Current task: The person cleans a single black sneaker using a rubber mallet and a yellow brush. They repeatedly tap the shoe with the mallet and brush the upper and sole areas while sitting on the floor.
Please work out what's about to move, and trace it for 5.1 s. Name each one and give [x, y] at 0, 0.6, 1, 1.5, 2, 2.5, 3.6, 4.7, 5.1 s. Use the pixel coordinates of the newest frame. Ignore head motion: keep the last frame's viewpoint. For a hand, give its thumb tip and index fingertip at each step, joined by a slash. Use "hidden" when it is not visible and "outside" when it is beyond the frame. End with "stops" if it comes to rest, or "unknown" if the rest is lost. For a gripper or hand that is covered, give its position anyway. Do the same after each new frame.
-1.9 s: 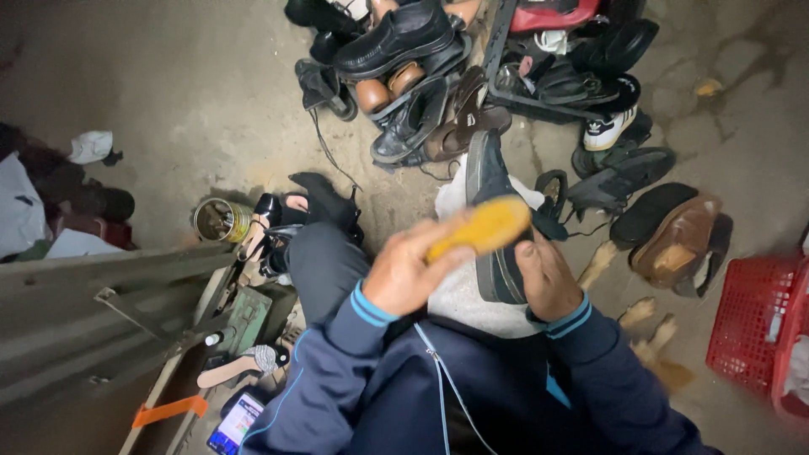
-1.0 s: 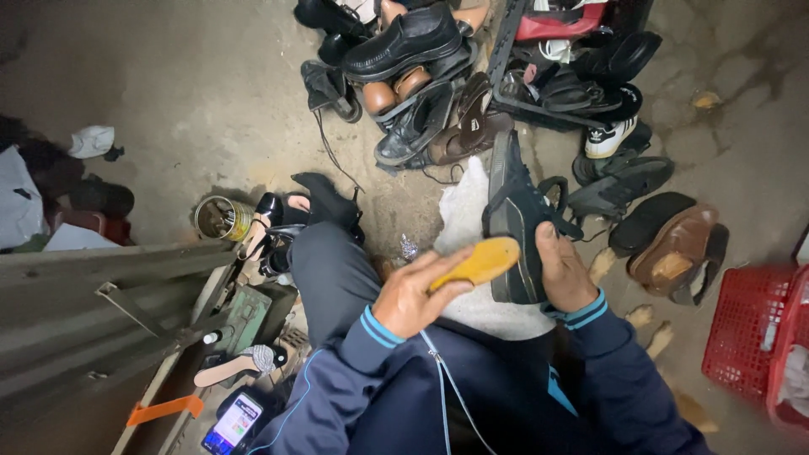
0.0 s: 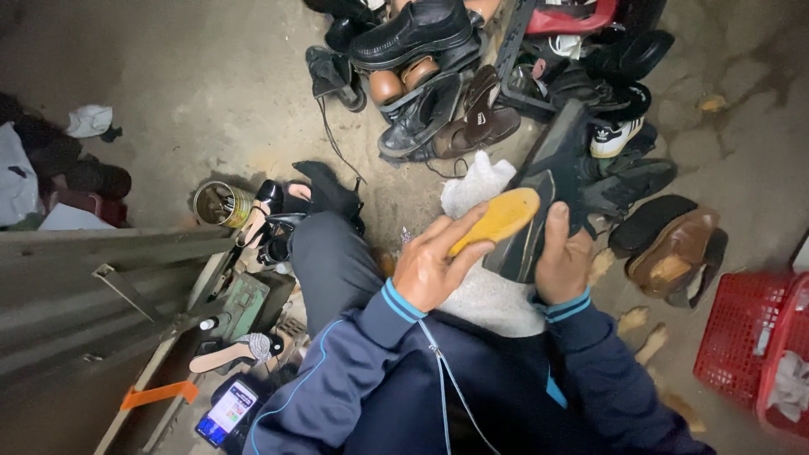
black sneaker: [550, 187] [557, 189] [545, 183] [549, 183] [524, 182] [550, 184] [552, 192] [587, 199] [571, 195]
yellow wooden brush: [498, 219] [478, 263] [477, 265] [476, 245] [478, 245] [469, 241] [478, 204] [498, 212] [496, 213]
left hand: [486, 254]/[483, 215] [474, 283]/[471, 246] [477, 285]/[470, 247] [472, 274]/[464, 237] [482, 273]/[474, 234] [464, 261]/[456, 225] [479, 237]/[469, 207] [496, 248]/[483, 213] [493, 248]/[481, 214]
right hand: [563, 207]/[540, 200] [559, 197]/[561, 175] [543, 200]/[534, 201] [531, 209]/[532, 199] [509, 272]/[512, 225] [486, 250]/[500, 216] [504, 243]/[520, 208] [532, 253]/[563, 213] [526, 254]/[564, 208]

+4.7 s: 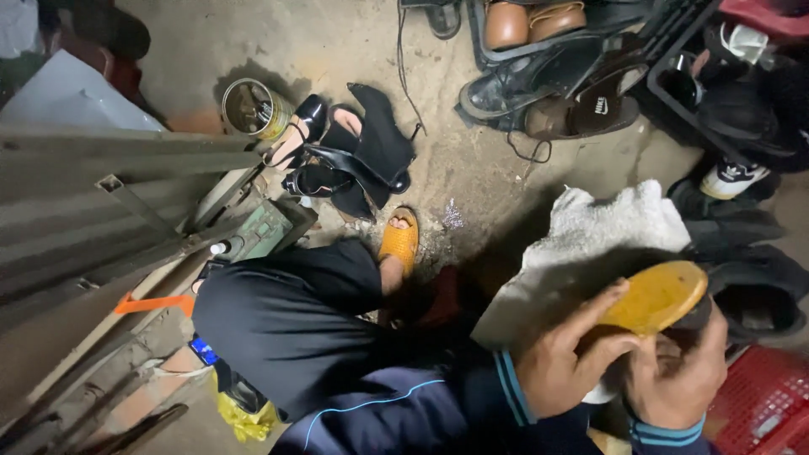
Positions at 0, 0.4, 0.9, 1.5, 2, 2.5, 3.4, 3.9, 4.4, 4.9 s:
black sneaker: [748, 297] [729, 286] [722, 263] [722, 263] [700, 251] [678, 260] [641, 264] [632, 267] [646, 254] [659, 234]
yellow wooden brush: [651, 300] [642, 298] [624, 293] [617, 265] [627, 289] [642, 304] [626, 316] [656, 286] [591, 334] [623, 367]
left hand: [632, 346]/[624, 287] [628, 345]/[621, 288] [612, 342]/[607, 284] [590, 303]/[585, 256] [585, 306]/[584, 256] [598, 323]/[614, 275] [588, 322]/[598, 277] [605, 297]/[625, 252] [568, 333]/[582, 289] [580, 366]/[587, 313]
right hand: [638, 328]/[698, 294] [634, 330]/[703, 290] [619, 333]/[700, 282] [621, 302]/[666, 263] [602, 290]/[633, 256] [591, 320]/[618, 301] [568, 323]/[602, 285] [574, 326]/[605, 283] [585, 297]/[606, 259] [665, 321]/[691, 285]

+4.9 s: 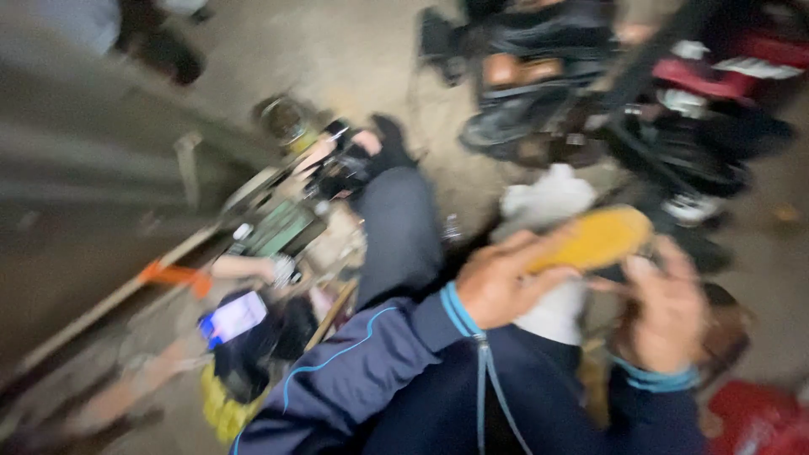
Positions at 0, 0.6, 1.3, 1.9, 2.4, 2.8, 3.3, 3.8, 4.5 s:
black sneaker: [622, 202] [582, 228] [636, 267] [679, 298] [705, 313] [665, 267] [572, 257] stops
yellow wooden brush: [592, 240] [306, 227] [289, 216] stops
rubber mallet: hidden [354, 275] [354, 275] [354, 275] [357, 275] [357, 275] [413, 193] [554, 189] [607, 151]
left hand: [564, 276]/[568, 229] [323, 251]/[319, 241] [303, 228]/[312, 236] [335, 286]/[327, 281] [369, 298]/[367, 288] [349, 280]/[349, 280] [415, 232]/[412, 217] [548, 216]/[552, 215] [591, 179]/[586, 179]
right hand: [630, 267]/[649, 244] [553, 278]/[584, 250] unknown

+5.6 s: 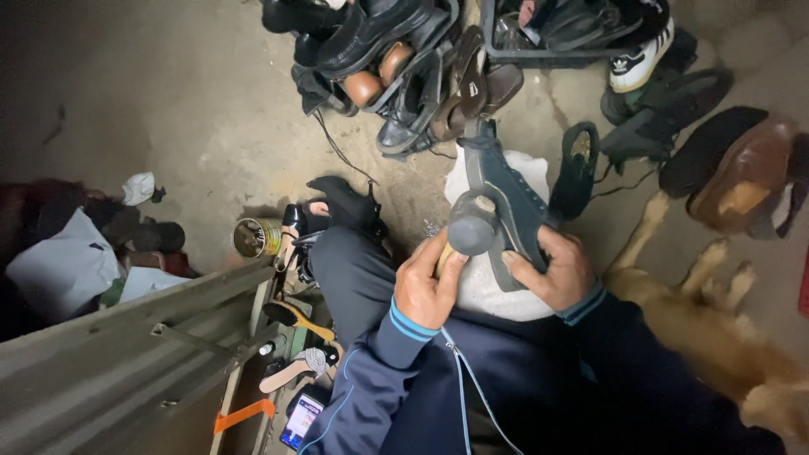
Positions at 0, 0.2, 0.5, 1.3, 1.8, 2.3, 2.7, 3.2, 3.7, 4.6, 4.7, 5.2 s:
black sneaker: [506, 206] [508, 184] [503, 178] [502, 180] [505, 175] [509, 174] [511, 168] [514, 168] [556, 152] [558, 161] [558, 162] [574, 171]
rubber mallet: [473, 224] [450, 204] [453, 203] [463, 209] [457, 203] [461, 229] [473, 249] [475, 267] [480, 249] [489, 259] [482, 260] [466, 226]
left hand: [458, 249]/[449, 225] [438, 236]/[442, 232] [443, 233]/[444, 251] [454, 241]/[453, 251] [446, 236]/[444, 226] [455, 254]/[447, 236] [454, 279]/[449, 258] [458, 296]/[453, 271] [465, 276]/[466, 252] [472, 288]/[465, 260] [466, 285]/[463, 256] [456, 261]/[456, 269]
right hand: [505, 252]/[511, 234] [510, 234]/[515, 225] [509, 225]/[508, 216] [518, 221]/[514, 232] [524, 207]/[520, 228] [529, 208]/[527, 234] [533, 210]/[529, 235] [540, 212]/[527, 226] [565, 200]/[572, 190] [562, 218]/[551, 209] [545, 235]/[545, 220] [526, 245]/[548, 224]

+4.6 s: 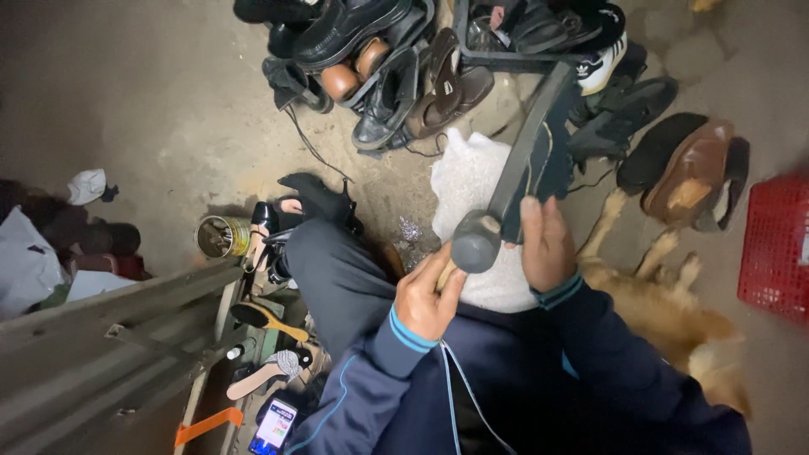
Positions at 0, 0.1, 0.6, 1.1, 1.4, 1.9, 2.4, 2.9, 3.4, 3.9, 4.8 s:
black sneaker: [537, 152] [538, 152] [551, 161] [555, 160] [562, 182] [543, 210] [524, 216] [511, 200] [522, 212] [504, 221] [518, 222]
rubber mallet: [475, 241] [468, 243] [451, 212] [456, 209] [453, 211] [453, 205] [451, 224] [453, 238] [470, 224] [455, 223] [470, 237]
left hand: [459, 270]/[452, 242] [453, 267]/[450, 239] [442, 245]/[442, 253] [442, 240]/[437, 253] [447, 243]/[444, 250] [444, 240]/[446, 245] [438, 250]/[439, 239] [451, 260]/[442, 234] [455, 254]/[449, 230] [436, 256]/[433, 266] [457, 268]/[456, 243]
right hand: [541, 204]/[529, 199] [526, 221]/[524, 208] [506, 233]/[527, 212] [503, 228]/[519, 222] [506, 239]/[518, 242] [518, 242]/[528, 229] [519, 200]/[534, 208] [500, 176]/[504, 176] [502, 173]/[523, 197] [472, 162]/[503, 189] [463, 172]/[495, 158]

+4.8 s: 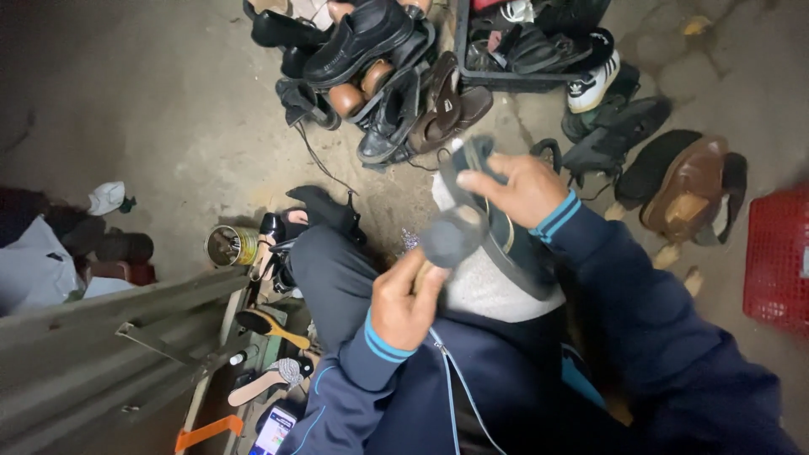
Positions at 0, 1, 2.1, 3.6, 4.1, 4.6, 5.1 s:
black sneaker: [503, 225] [508, 175] [528, 207] [543, 219] [518, 225] [485, 234] [457, 210]
yellow wooden brush: [268, 325] [268, 325] [268, 325] [268, 325] [268, 325] [265, 330] [192, 311]
rubber mallet: [454, 235] [477, 244] [437, 256] [366, 351] [358, 347] [358, 347] hidden
left hand: [442, 264]/[441, 241] [456, 270]/[454, 244] [430, 282]/[427, 256] [384, 377]/[373, 379] [362, 367]/[361, 365] [307, 330]/[298, 342] [252, 328]/[247, 325]
right hand: [449, 177]/[482, 166] [512, 117]/[535, 125] [541, 188]/[526, 204] [556, 252]/[558, 202] [531, 224]/[533, 193] [512, 225]/[499, 194] [506, 196]/[469, 177]

